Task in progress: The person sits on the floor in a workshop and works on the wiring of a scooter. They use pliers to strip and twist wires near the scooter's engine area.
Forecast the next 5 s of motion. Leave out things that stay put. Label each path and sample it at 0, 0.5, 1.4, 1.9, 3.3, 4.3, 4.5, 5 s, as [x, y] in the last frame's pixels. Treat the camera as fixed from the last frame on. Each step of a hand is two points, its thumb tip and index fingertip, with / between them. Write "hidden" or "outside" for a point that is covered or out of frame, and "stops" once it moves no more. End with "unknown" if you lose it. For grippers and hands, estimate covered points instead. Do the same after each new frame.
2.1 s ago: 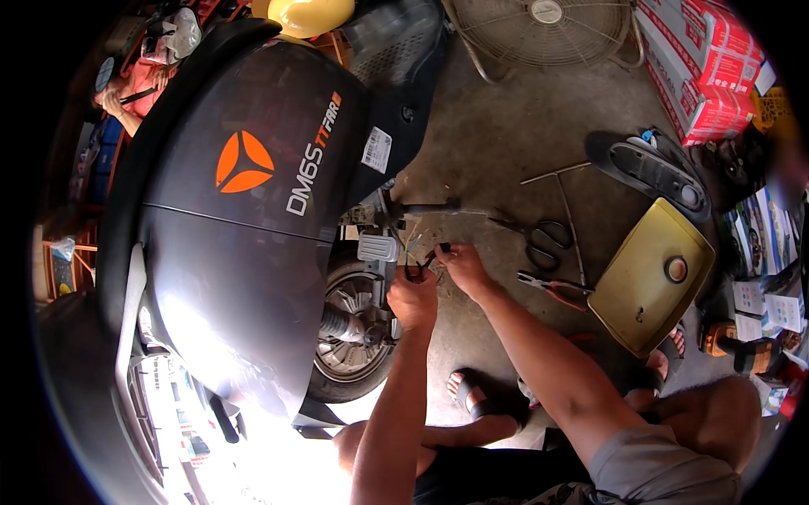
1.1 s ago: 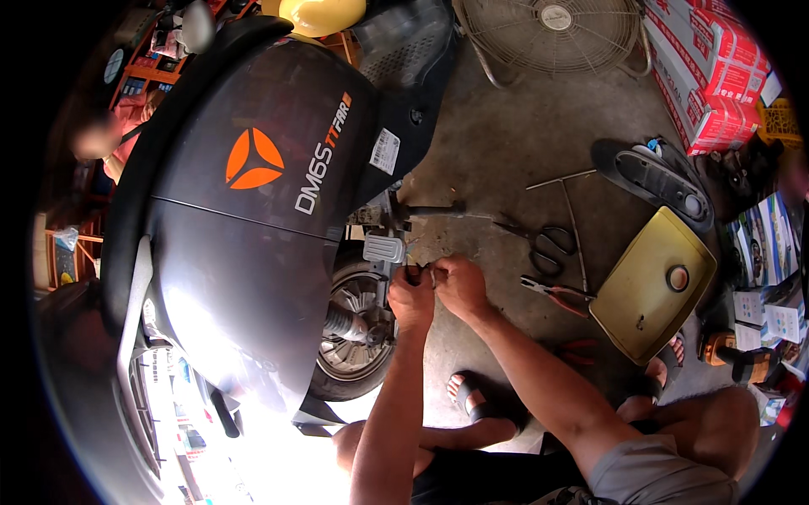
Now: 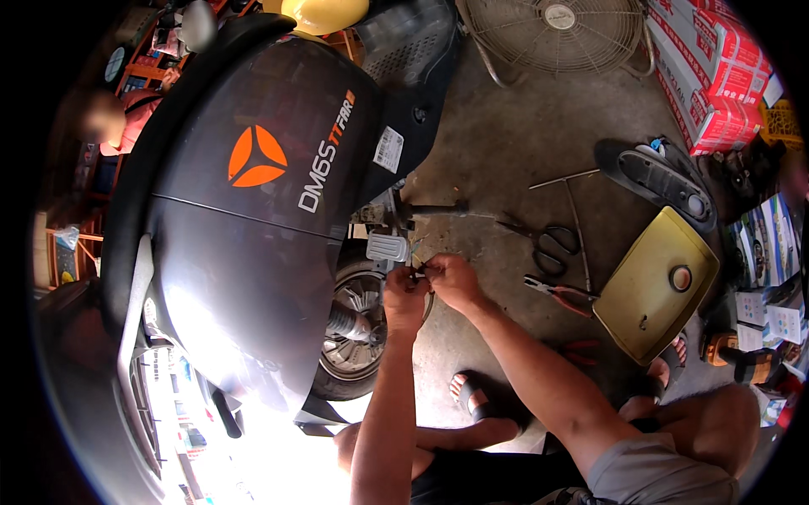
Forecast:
black electrical tape strip: [421, 271] [424, 270] [422, 266] [437, 254] [440, 253] [421, 267] stops
left hand: [426, 279]/[412, 271] [421, 281]/[408, 274] [424, 279]/[413, 270] [427, 269]/[427, 266] [433, 270]/[428, 269] [430, 265]/[424, 271] [431, 269]/[424, 270] [426, 275]/[414, 268]
right hand: [428, 271]/[426, 270] [427, 274]/[425, 273] [431, 269]/[431, 272] [442, 254]/[436, 259] [435, 253]/[436, 257] [463, 256]/[460, 247] [445, 265]/[439, 264] [431, 267]/[429, 268]

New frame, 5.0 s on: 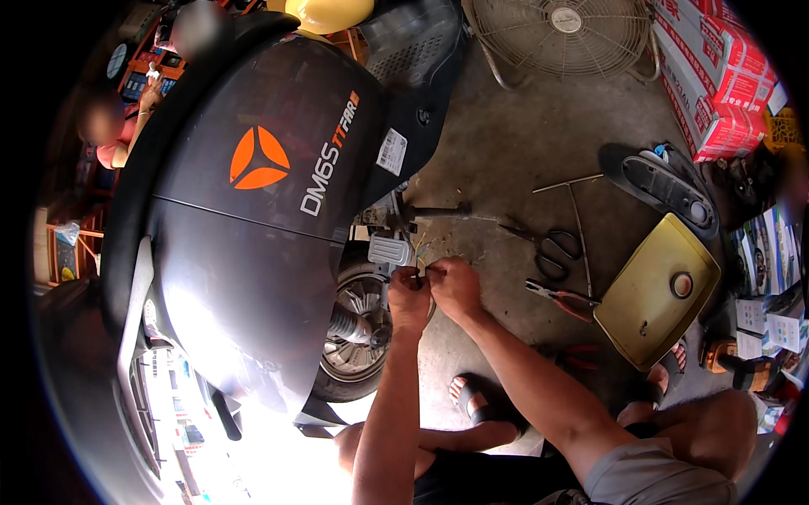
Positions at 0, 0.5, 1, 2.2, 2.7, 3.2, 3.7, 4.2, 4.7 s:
black electrical tape strip: [423, 273] [422, 271] [424, 269] [437, 258] [437, 253] [436, 257] [436, 261] [426, 270] [424, 272]
right hand: [433, 271]/[431, 271] [429, 270]/[427, 272] [427, 279]/[428, 268] [439, 254]/[437, 258] [439, 248]/[437, 254] [441, 258]/[442, 261] [450, 269]/[451, 264] [441, 270]/[437, 267] [431, 265]/[432, 267]

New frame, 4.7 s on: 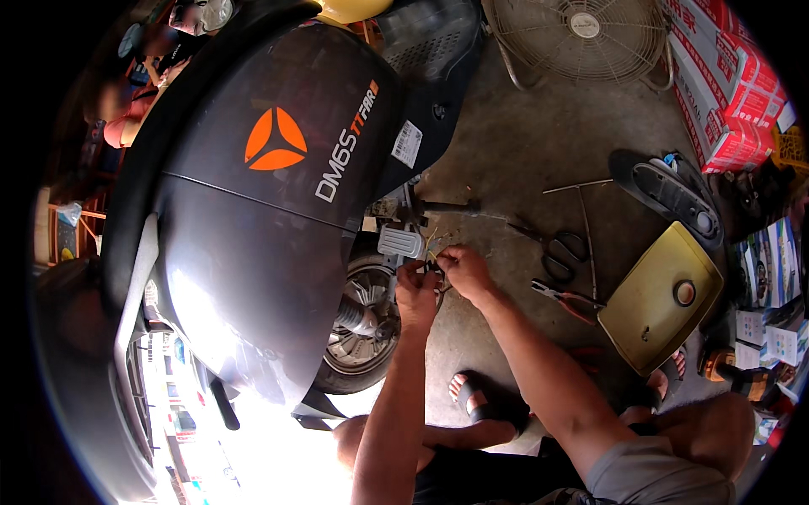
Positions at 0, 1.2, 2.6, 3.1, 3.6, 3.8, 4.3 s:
black electrical tape strip: [432, 266] [440, 268] [446, 268] [445, 268] [452, 269] [452, 269] [457, 264]
left hand: [433, 275]/[423, 264] [433, 284]/[431, 257] [445, 269]/[446, 266] stops
right hand: [440, 260]/[440, 262] [447, 261]/[447, 262] [451, 275]/[451, 265] [448, 273]/[452, 268] [456, 271]/[459, 269] [457, 272]/[458, 272] [461, 264]/[465, 264]

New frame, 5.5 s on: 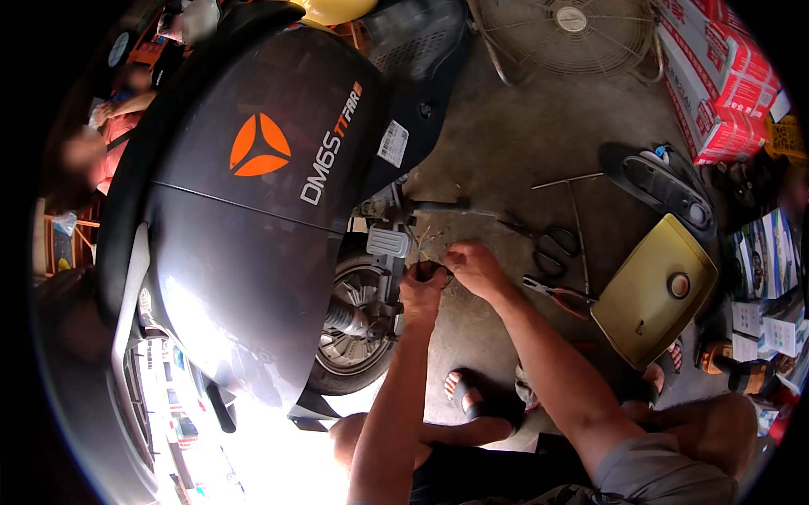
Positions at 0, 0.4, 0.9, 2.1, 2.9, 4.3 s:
left hand: [443, 269]/[438, 267] [443, 271]/[436, 268] [437, 260]/[430, 270] [439, 271]/[424, 269] [420, 278]/[422, 269] [425, 270]/[429, 269]
right hand: [451, 261]/[447, 257] [440, 261]/[440, 262] [443, 265]/[443, 261] [450, 264]/[446, 263] [430, 268]/[428, 273] [449, 264]/[445, 266]

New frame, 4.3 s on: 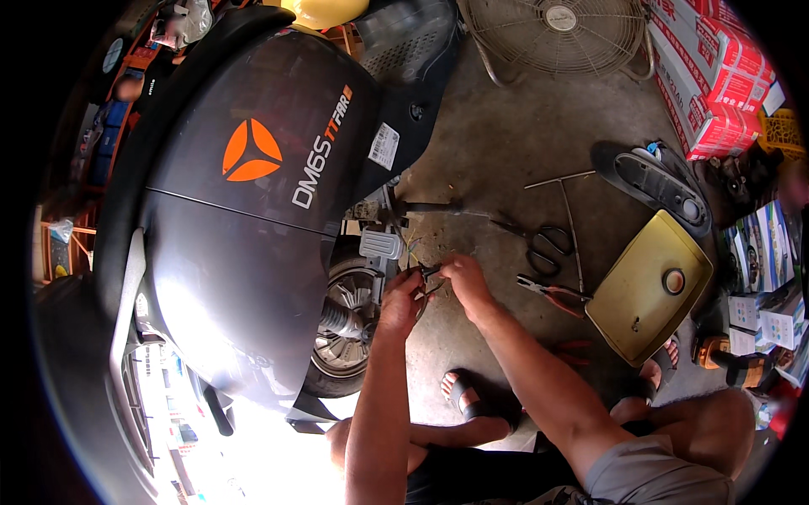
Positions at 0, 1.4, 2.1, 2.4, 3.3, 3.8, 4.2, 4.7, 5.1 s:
left hand: [416, 273]/[420, 272] [429, 271]/[418, 275] [419, 281]/[417, 269] [409, 273]/[411, 268] [405, 272]/[415, 276] [421, 272]/[425, 273] [431, 275]/[420, 274] [429, 283]/[421, 269] [426, 288]/[417, 268]
right hand: [440, 267]/[436, 269] [439, 273]/[437, 271] [430, 275]/[431, 273] [422, 273]/[423, 277] [426, 277]/[434, 275] [436, 273]/[437, 276] [439, 272]/[441, 272] [432, 277]/[434, 277] [420, 275]/[419, 280]

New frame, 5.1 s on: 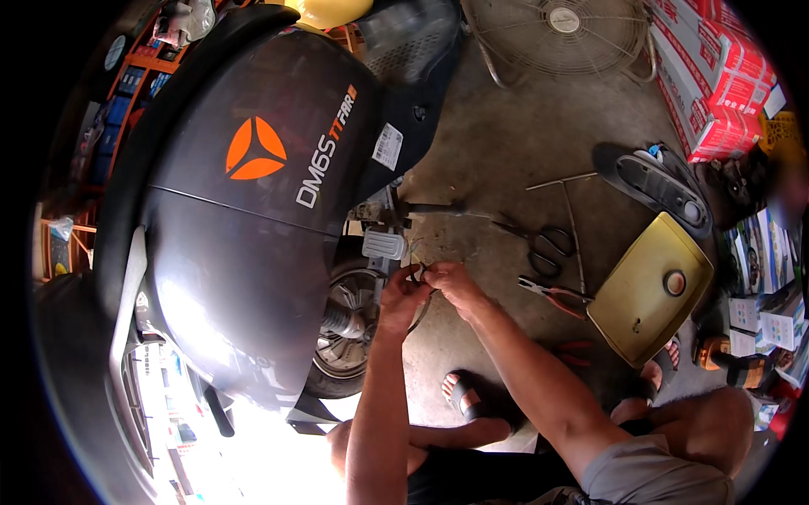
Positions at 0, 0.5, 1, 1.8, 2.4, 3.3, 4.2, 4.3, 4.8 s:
black cable with colored wires: [418, 275] [422, 275] [422, 275] [423, 278] [423, 273] [426, 271] [419, 257] [415, 255] [428, 251]
left hand: [430, 288]/[421, 267] [434, 287]/[425, 266] [434, 287]/[425, 269] [417, 269]/[431, 277] [435, 273]/[434, 285] [423, 272]/[435, 278] [424, 255]/[433, 261] [425, 253]/[430, 256] [428, 253]/[433, 250]
right hand: [424, 274]/[423, 279] [423, 274]/[432, 275] [425, 266]/[428, 270] [421, 261]/[425, 264] [422, 255]/[421, 260] [421, 253]/[420, 266] [419, 252]/[424, 251] [418, 251]/[424, 247] [432, 242]/[433, 243]

